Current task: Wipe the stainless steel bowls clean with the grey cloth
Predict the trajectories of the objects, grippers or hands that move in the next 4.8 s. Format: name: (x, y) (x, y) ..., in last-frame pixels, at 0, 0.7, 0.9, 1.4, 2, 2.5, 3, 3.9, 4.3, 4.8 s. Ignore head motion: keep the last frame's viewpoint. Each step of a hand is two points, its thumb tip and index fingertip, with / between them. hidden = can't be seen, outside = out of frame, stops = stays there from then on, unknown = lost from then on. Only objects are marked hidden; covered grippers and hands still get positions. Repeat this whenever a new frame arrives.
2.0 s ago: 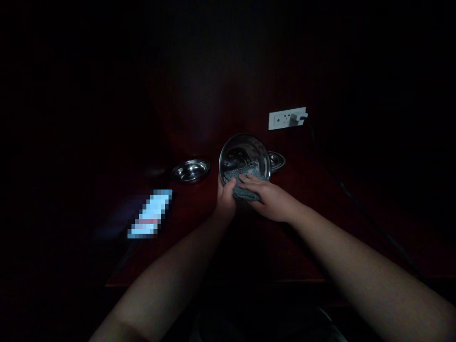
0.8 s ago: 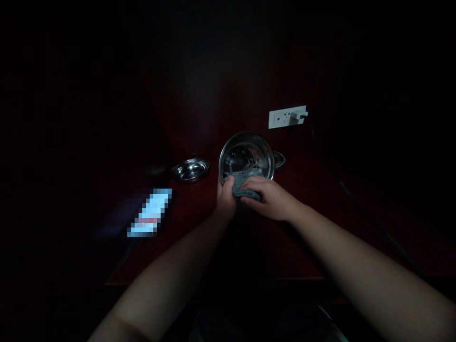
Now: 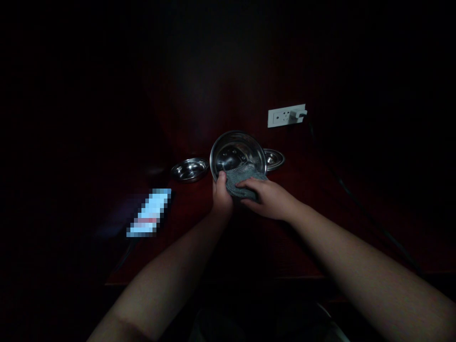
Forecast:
deep stainless steel bowl: (238, 163) (237, 163) (238, 163) (238, 163) (245, 160) (253, 165) (251, 162) (247, 164) stops
left hand: (221, 171)/(226, 165) (220, 171)/(225, 166) (221, 171)/(226, 165) (221, 171)/(226, 165) (237, 178)/(239, 171) (237, 177)/(243, 177) (241, 178)/(243, 173) (236, 175)/(240, 171) stops

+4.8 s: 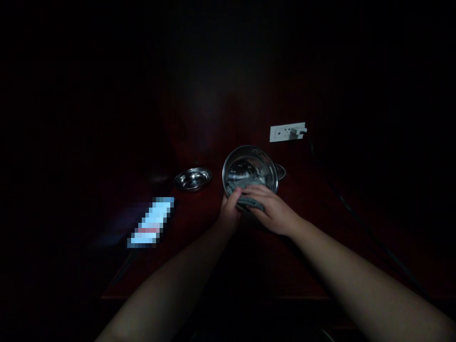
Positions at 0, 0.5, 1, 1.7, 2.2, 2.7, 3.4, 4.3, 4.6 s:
deep stainless steel bowl: (250, 178) (248, 181) (250, 183) (265, 198) (272, 216) (267, 217) (269, 217) (274, 221) (274, 221)
grey cloth: (247, 195) (248, 195) (252, 186) (261, 217) (272, 221) (261, 234) (264, 233) (268, 204) (264, 223)
left hand: (239, 187)/(242, 185) (235, 185)/(241, 182) (239, 189)/(241, 184) (248, 204)/(250, 199) (271, 240)/(262, 217) (256, 230)/(254, 221) (255, 235)/(255, 224) (262, 233)/(264, 221) (251, 219)/(264, 219)
right hand: (249, 207)/(236, 199) (249, 206)/(236, 199) (252, 201)/(240, 190) (265, 233)/(251, 214) (268, 241)/(256, 220) (258, 251)/(244, 230) (265, 249)/(255, 232) (263, 219)/(256, 198) (256, 238)/(245, 223)

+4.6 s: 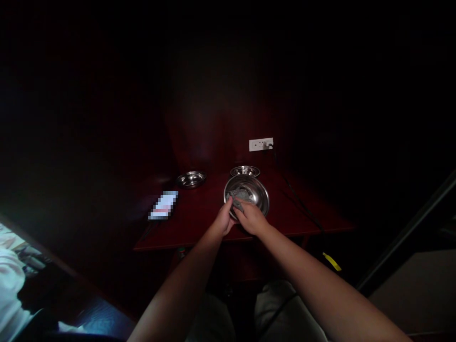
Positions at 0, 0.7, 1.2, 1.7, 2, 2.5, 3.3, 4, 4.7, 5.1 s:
grey cloth: (240, 200) (247, 212) (250, 203) (252, 192) (249, 191) (247, 209) stops
left hand: (232, 197)/(241, 199) (239, 199)/(241, 197) (241, 201)/(240, 197) (242, 202)/(240, 195) stops
right hand: (235, 209)/(229, 202) (247, 218)/(245, 220) (249, 212)/(245, 206) (250, 199)/(246, 196) (248, 199)/(244, 193) (249, 209)/(247, 214) (248, 213)/(250, 221) stops

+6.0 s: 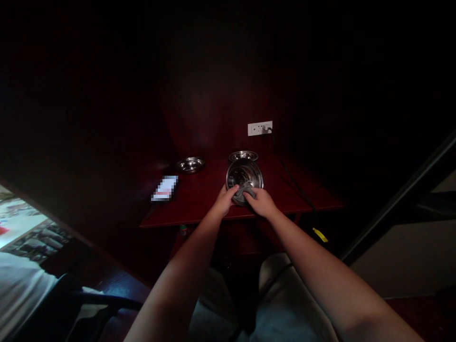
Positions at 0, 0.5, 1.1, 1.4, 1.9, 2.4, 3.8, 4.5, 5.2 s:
deep stainless steel bowl: (244, 181) (245, 181) (244, 180) (244, 180) (244, 181) (244, 181) (235, 175) (236, 175) (238, 177)
grey cloth: (244, 193) (245, 192) (243, 188) (243, 193) (243, 193) (243, 193) (230, 186) (232, 189) (236, 194)
left hand: (239, 186)/(238, 182) (240, 186)/(238, 183) (237, 185)/(237, 182) (238, 186)/(237, 182) (239, 186)/(237, 182) (239, 186)/(238, 181) (223, 178)/(232, 179) (223, 178)/(235, 178) (230, 181)/(235, 183)
right hand: (244, 194)/(245, 199) (244, 194)/(245, 200) (243, 199)/(236, 190) (243, 200)/(239, 200) (242, 200)/(242, 202) (246, 196)/(241, 195) (228, 196)/(224, 189) (235, 201)/(227, 191) (237, 205)/(228, 193)

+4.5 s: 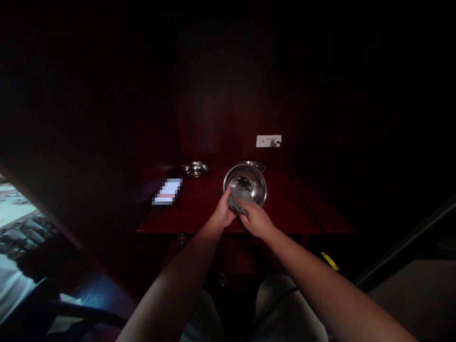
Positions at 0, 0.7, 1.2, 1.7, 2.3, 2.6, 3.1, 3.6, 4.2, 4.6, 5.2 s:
grey cloth: (238, 200) (242, 207) (243, 206) (242, 207) (245, 206) (248, 202) stops
left hand: (231, 188)/(242, 190) (238, 193)/(243, 195) (238, 193)/(243, 195) (241, 202)/(241, 197) (240, 206)/(241, 199) (244, 205)/(242, 196) (241, 205)/(242, 198) (243, 205)/(243, 196) (244, 209)/(244, 197) (240, 208)/(240, 201) (240, 207)/(242, 199)
right hand: (240, 214)/(233, 202) (242, 219)/(234, 205) (244, 218)/(235, 204) (243, 216)/(234, 207) (243, 214)/(239, 206) (248, 210)/(242, 201) stops

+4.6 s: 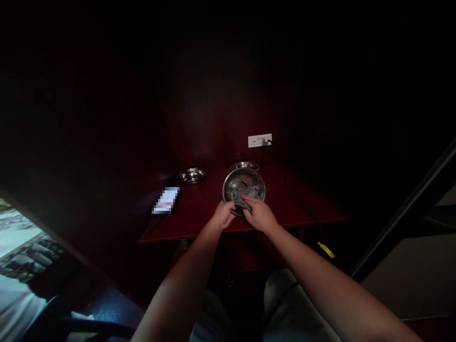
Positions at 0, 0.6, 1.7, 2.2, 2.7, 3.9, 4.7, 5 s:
left hand: (237, 208)/(236, 201) (237, 206)/(237, 199) (237, 207)/(238, 199) (237, 207)/(237, 199) (237, 207)/(238, 199) (237, 207)/(237, 199) (242, 205)/(238, 195) (237, 198)/(239, 195)

